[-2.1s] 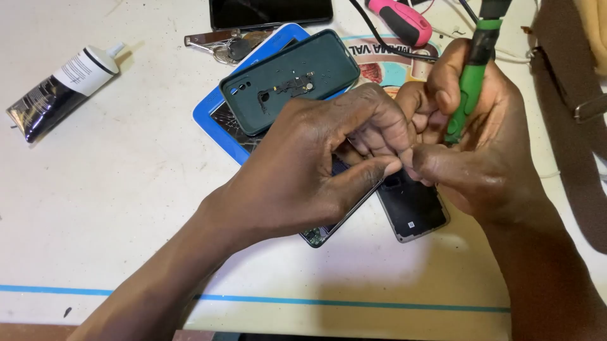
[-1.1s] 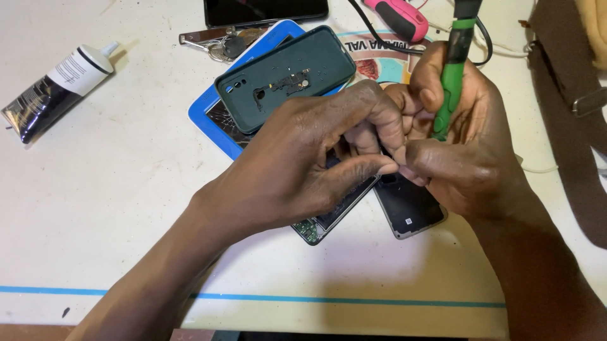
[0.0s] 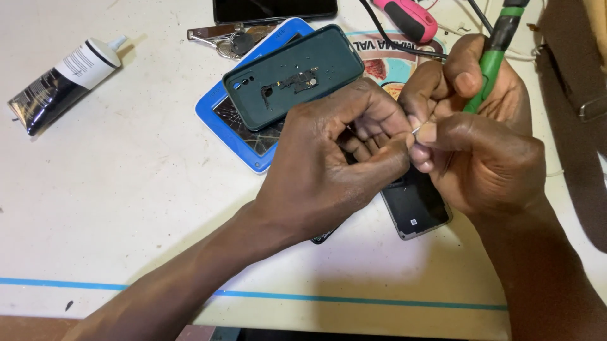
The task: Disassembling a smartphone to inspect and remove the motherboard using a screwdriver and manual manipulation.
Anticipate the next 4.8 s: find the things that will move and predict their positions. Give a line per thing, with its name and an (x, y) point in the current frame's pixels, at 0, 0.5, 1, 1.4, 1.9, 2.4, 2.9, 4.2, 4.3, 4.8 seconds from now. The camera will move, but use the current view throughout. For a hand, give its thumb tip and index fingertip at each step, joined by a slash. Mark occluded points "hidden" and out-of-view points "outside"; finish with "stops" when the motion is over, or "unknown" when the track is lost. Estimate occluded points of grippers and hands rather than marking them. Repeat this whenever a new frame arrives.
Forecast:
green and black screwdriver: (489, 66) (494, 68) (523, 72) (506, 91) (499, 105) (513, 101) (513, 103) (494, 126) (497, 126) (512, 108)
small metal ejector pin: (415, 131) (420, 126) (391, 107) (366, 90) (361, 89) (368, 90) (371, 92) (376, 83) (377, 83) (391, 76)
left hand: (412, 147)/(403, 148) (408, 135)/(407, 142) (358, 103)/(369, 109) (353, 107)/(348, 113) (350, 102)/(342, 109) (356, 100)/(345, 108) (369, 105)/(364, 103) (371, 91)/(370, 94) (373, 90)/(371, 94) (391, 91)/(384, 90)
right hand: (428, 136)/(466, 90) (432, 135)/(469, 90) (563, 25)/(469, 94) (421, 78)/(457, 66) (406, 79)/(423, 82) (414, 79)/(396, 87) (413, 84)/(407, 88) (407, 102)/(438, 97) (411, 99)/(423, 100) (435, 94)/(455, 75)

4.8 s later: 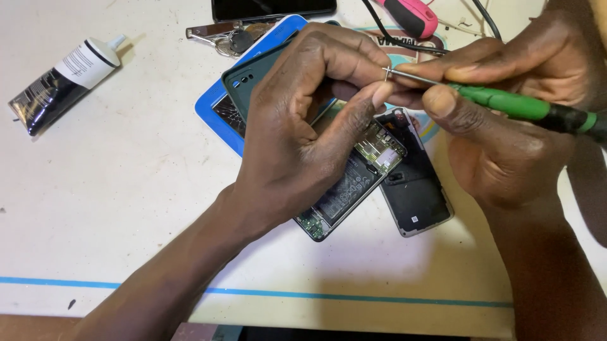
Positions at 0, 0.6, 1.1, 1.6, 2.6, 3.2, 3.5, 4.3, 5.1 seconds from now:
green and black screwdriver: (512, 104) (513, 107) (509, 107) (492, 114) (545, 76) (449, 125) (443, 130) (472, 105) (464, 112)
small metal ejector pin: (388, 73) (388, 78) (387, 77) (380, 79) hidden hidden hidden hidden (385, 97)
left hand: (388, 88)/(382, 87) (379, 94)/(377, 84) (387, 91)/(379, 64) (381, 84)/(375, 86) (371, 77)/(360, 75) (383, 110)/(387, 108) (377, 111)/(383, 113) (411, 124)/(401, 130) (380, 97)/(386, 78)
right hand: (434, 91)/(455, 71) (437, 99)/(459, 78) (429, 95)/(446, 77) (411, 101)/(396, 73) (472, 52)/(500, 45) (394, 97)/(426, 87) (391, 104)/(426, 98) (413, 123)/(437, 90) (378, 102)/(395, 82)

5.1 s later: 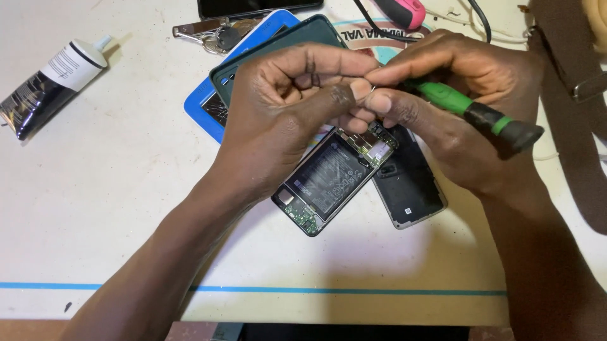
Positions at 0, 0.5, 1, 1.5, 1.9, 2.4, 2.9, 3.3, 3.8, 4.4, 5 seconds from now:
green and black screwdriver: (451, 100) (454, 92) (453, 105) (446, 101) (464, 85) (506, 64) (515, 63) (553, 53) (492, 102) (488, 118) (478, 108)
opened Huawei smartphone with exposed battery: (337, 174) (337, 174) (337, 174) (337, 174) (337, 174) (342, 171) (344, 171) (355, 123) (352, 118) (352, 115) (347, 106)
small metal ejector pin: (373, 88) (372, 87) (372, 85) (372, 84) (382, 79) (417, 45) (423, 43) (414, 48) (401, 56) (393, 70) (388, 70)
left hand: (366, 88)/(372, 69) (371, 98)/(377, 82) (375, 106)/(366, 118) (371, 86)/(357, 97) (341, 91)/(357, 80) (364, 190)/(340, 111) (370, 193)/(344, 134) (368, 111)/(374, 83) (372, 111)/(387, 57) (369, 107)/(379, 53) (370, 105)/(356, 38)
right hand: (366, 94)/(383, 73) (381, 82)/(392, 75) (380, 99)/(381, 97) (373, 85)/(381, 88) (385, 78)/(402, 69) (429, 42)/(439, 40) (436, 39)/(448, 38) (482, 4)/(484, 17) (409, 55)/(427, 48) (407, 59)/(430, 60) (397, 68)/(412, 62)

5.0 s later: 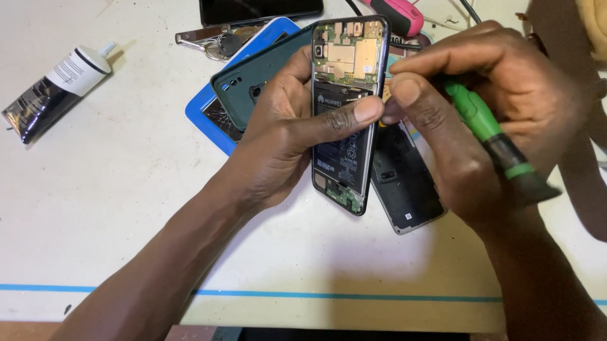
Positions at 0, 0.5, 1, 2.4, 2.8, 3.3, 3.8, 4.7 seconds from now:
green and black screwdriver: (477, 116) (476, 94) (478, 97) (488, 109) (487, 107) (513, 96) (452, 102) (452, 96)
opened Huawei smartphone with exposed battery: (348, 114) (337, 101) (339, 110) (337, 132) (339, 126) (279, 86) (318, 114) (328, 123)
small metal ejector pin: (388, 78) (391, 80) (392, 85) (393, 114) (395, 106) hidden hidden hidden
left hand: (370, 112)/(357, 46) (375, 110)/(347, 19) (376, 113)/(355, 39) (376, 134)/(373, 51) (379, 129)/(364, 46) (324, 66)/(300, 24) (361, 107)/(335, 49) (365, 138)/(333, 25)
right hand: (397, 76)/(412, 70) (402, 84)/(411, 77) (401, 87)/(410, 77) (397, 110)/(418, 97) (396, 103)/(419, 93) (410, 109)/(435, 99) (386, 113)/(391, 107) (380, 113)/(433, 79)

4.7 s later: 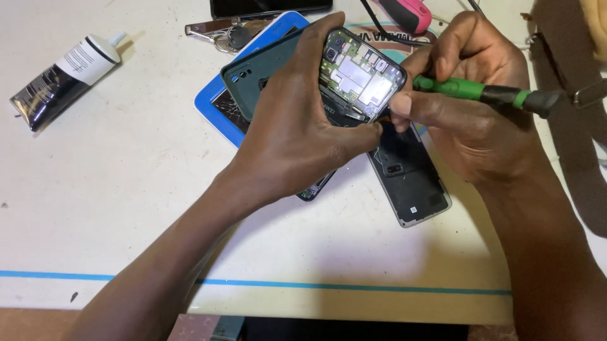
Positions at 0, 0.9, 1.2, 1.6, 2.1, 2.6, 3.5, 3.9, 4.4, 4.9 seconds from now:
green and black screwdriver: (464, 89) (431, 92) (420, 106) (423, 103) (452, 77) (491, 71) (425, 80) (353, 52) (482, 72) outside
opened Huawei smartphone with exposed battery: (343, 112) (324, 114) (319, 104) (291, 89) (251, 66) (257, 69) (241, 68) (283, 68) (344, 106) (372, 121)
SIM tray with card: hidden hidden (367, 80) (362, 75) (388, 56) (432, 78) (379, 80) (357, 74) (328, 65) (296, 55)
left hand: (376, 129)/(347, 18) (370, 115)/(312, 25) (363, 105)/(309, 12) (325, 87)/(291, 2) (291, 49)/outside (308, 56)/outside (289, 27)/outside (329, 60)/outside (369, 98)/(361, 42) (393, 113)/(405, 72)
right hand: (391, 105)/(445, 72) (371, 102)/(389, 76) (361, 93)/(380, 71) (365, 86)/(387, 78) (396, 63)/(411, 51) (447, 80)/(440, 81) (388, 85)/(401, 76) (335, 43)/(319, 35) (426, 59)/(437, 41) outside

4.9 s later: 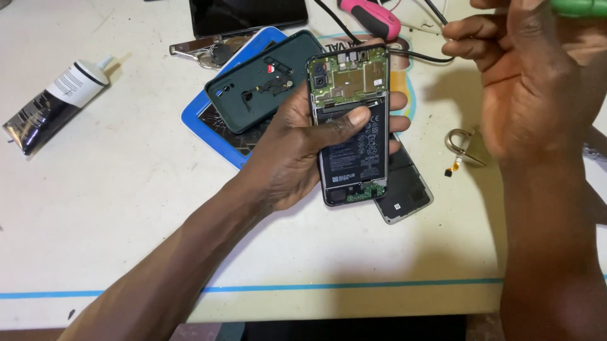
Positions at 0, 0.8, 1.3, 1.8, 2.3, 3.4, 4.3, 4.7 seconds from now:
green and black screwdriver: (575, 6) (500, 50) (481, 44) (458, 49) (456, 50) (507, 54) (489, 48) (500, 51)
opened Huawei smartphone with exposed battery: (349, 125) (342, 128) (343, 137) (350, 149) (330, 145) (333, 140) (330, 138) (330, 135)
left hand: (366, 116)/(378, 77) (365, 105)/(379, 101) (350, 113)/(374, 108) (359, 122)/(391, 121) (290, 42)/(384, 98) (266, 42)/(391, 97) (269, 46)/(388, 98) (264, 47)/(381, 87)
right hand: outside (433, 54)/(432, 66) (421, 52)/(425, 63) (411, 69)/(414, 83) (415, 65)/(406, 92) (445, 50)/(462, 41) (437, 38)/(419, 56) (438, 41)/(437, 48)

